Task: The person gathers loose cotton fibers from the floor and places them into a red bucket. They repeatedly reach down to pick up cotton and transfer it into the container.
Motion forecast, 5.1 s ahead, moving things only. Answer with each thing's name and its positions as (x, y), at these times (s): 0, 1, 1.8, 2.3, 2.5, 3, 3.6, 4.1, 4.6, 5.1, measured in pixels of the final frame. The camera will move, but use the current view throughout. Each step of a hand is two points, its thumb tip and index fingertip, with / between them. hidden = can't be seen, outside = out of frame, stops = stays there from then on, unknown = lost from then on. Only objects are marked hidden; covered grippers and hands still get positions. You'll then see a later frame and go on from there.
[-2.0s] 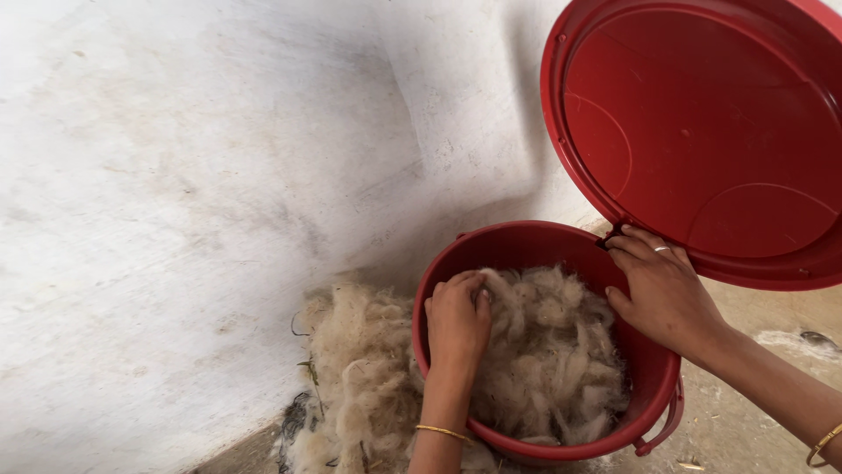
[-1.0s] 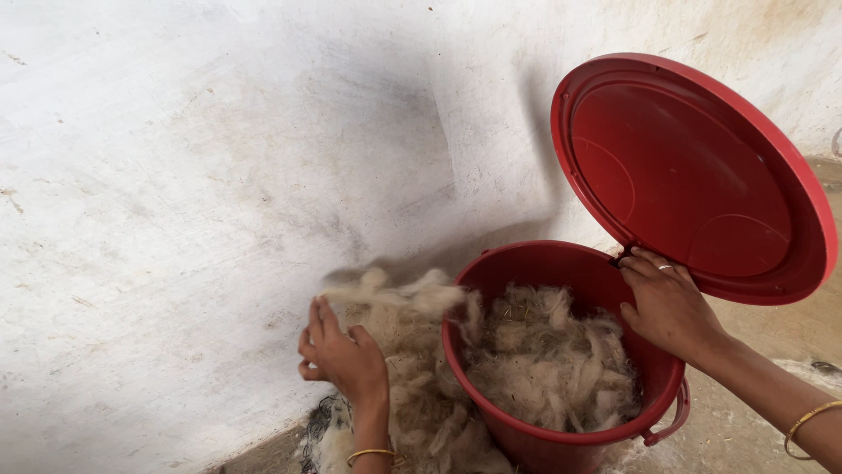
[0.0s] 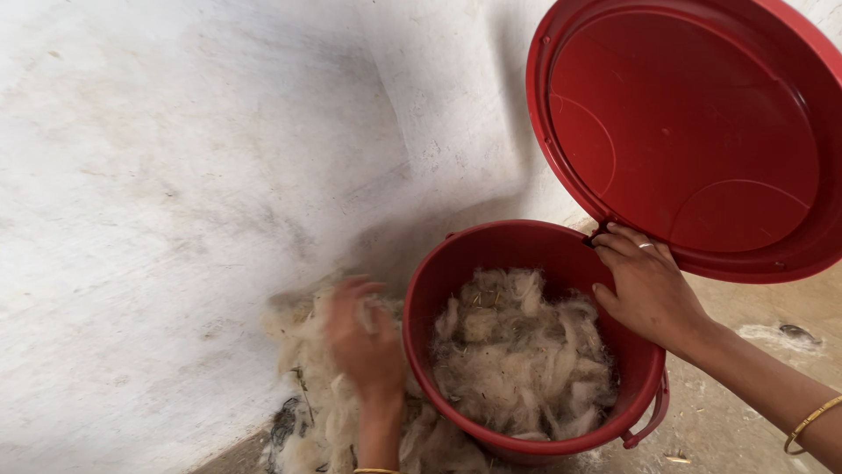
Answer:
small tuft of cotton: hidden (463, 284) (311, 284) (332, 283) hidden hidden hidden hidden hidden hidden
small tuft of cotton: hidden hidden hidden hidden hidden hidden (484, 298) (345, 291) (316, 315) hidden
left hand: (378, 297)/(382, 288) (466, 326)/(464, 320) (316, 294)/(291, 276) (357, 293)/(357, 273) (477, 301)/(477, 281) (464, 340)/(467, 336) (473, 297)/(481, 293) (339, 267)/(340, 265) (325, 308)/(322, 301) (492, 311)/(507, 303)

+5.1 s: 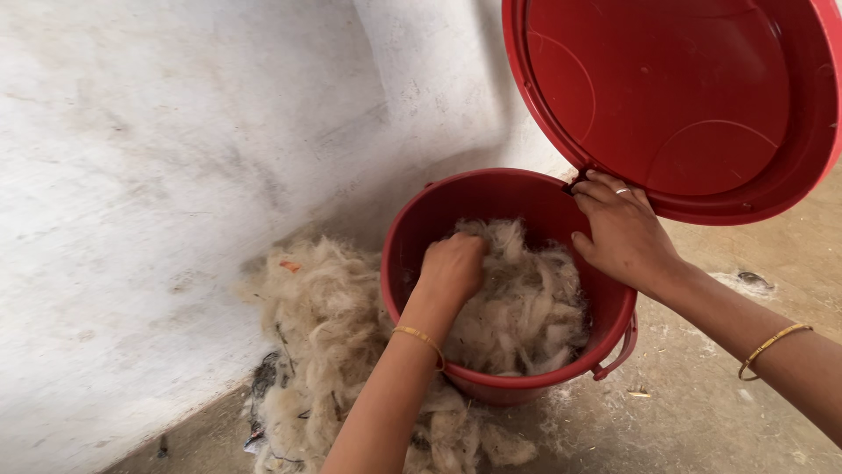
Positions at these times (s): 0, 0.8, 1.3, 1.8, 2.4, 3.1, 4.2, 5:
red bucket lid: (668, 76) (669, 81) (681, 76) (689, 86) (682, 87) (650, 114) (612, 117) (631, 137)
left hand: (468, 264)/(483, 256) (484, 277)/(484, 280) (450, 297)/(460, 296) (469, 316)/(479, 314) (462, 285)/(488, 281) (488, 299)/(499, 300) (362, 241)/(367, 234) (340, 264)/(336, 264)
right hand: (577, 238)/(581, 197) (575, 235)/(579, 193) (580, 243)/(585, 201) (576, 244)/(581, 203) (576, 255)/(576, 197) (579, 218)/(581, 207) (578, 221)/(580, 194) (575, 229)/(584, 207)

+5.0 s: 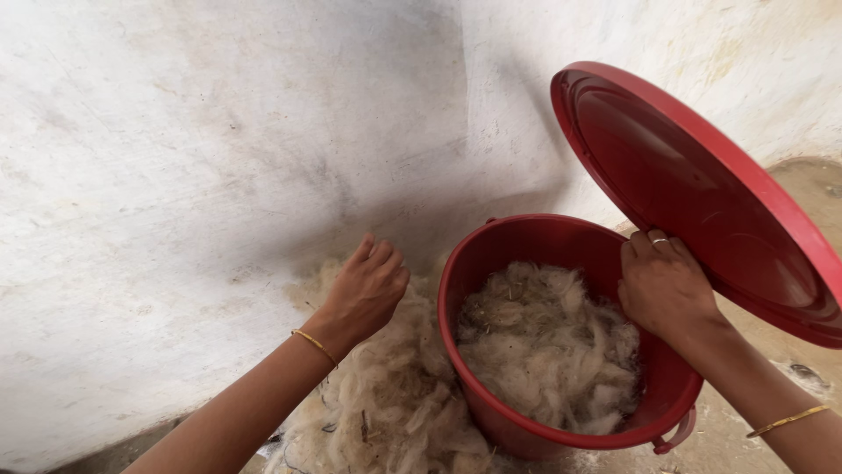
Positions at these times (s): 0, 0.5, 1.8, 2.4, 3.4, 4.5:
red bucket lid: (699, 200) (677, 211) (673, 210) (714, 166) (718, 145) (688, 128)
left hand: (390, 281)/(387, 281) (443, 294)/(447, 278) (509, 327)/(515, 334) (381, 266)/(386, 276) (488, 325)/(491, 328) (504, 312)/(505, 297)
right hand: (629, 281)/(640, 261) (627, 284)/(632, 261) (620, 280)/(631, 255) (621, 288)/(636, 257) (620, 229)/(617, 210) (603, 257)/(619, 229)

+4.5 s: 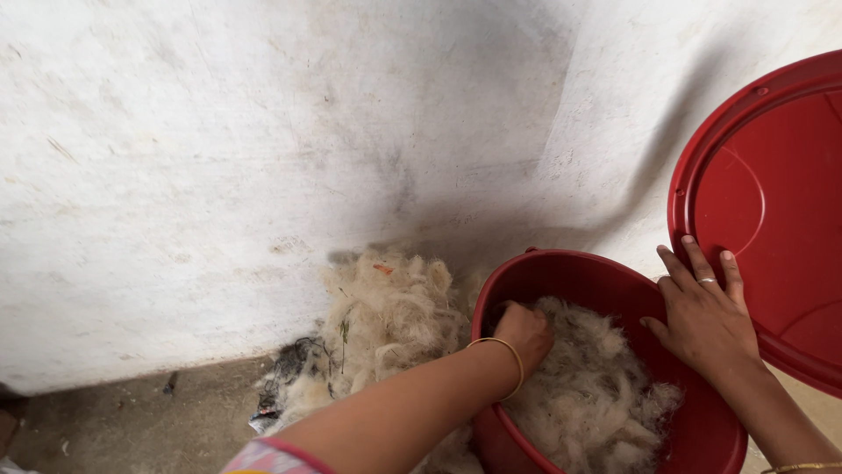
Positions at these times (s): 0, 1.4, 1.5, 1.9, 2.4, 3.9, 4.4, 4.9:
red bucket lid: (776, 217) (763, 207) (760, 206) (771, 206) (776, 207) (767, 210) (793, 224) (808, 238)
small tuft of cotton: hidden (503, 308) (498, 299) (417, 275) hidden hidden hidden hidden
heap of cotton fibers: (392, 342) (392, 342) (392, 342) (392, 342) (392, 342) (385, 404) (383, 405) (376, 384)
left hand: (525, 351)/(529, 335) (489, 296)/(494, 296) (471, 287)/(467, 297) (413, 278)/(406, 291) (397, 379)/(382, 385) (376, 367)/(365, 310) (356, 354)/(374, 305) (528, 364)/(536, 360)
right hand: (646, 324)/(669, 300) (651, 323)/(673, 292) (654, 325)/(676, 295) (664, 331)/(685, 299) (664, 333)/(684, 297) (667, 332)/(689, 301) (658, 328)/(681, 289) (658, 334)/(679, 291)

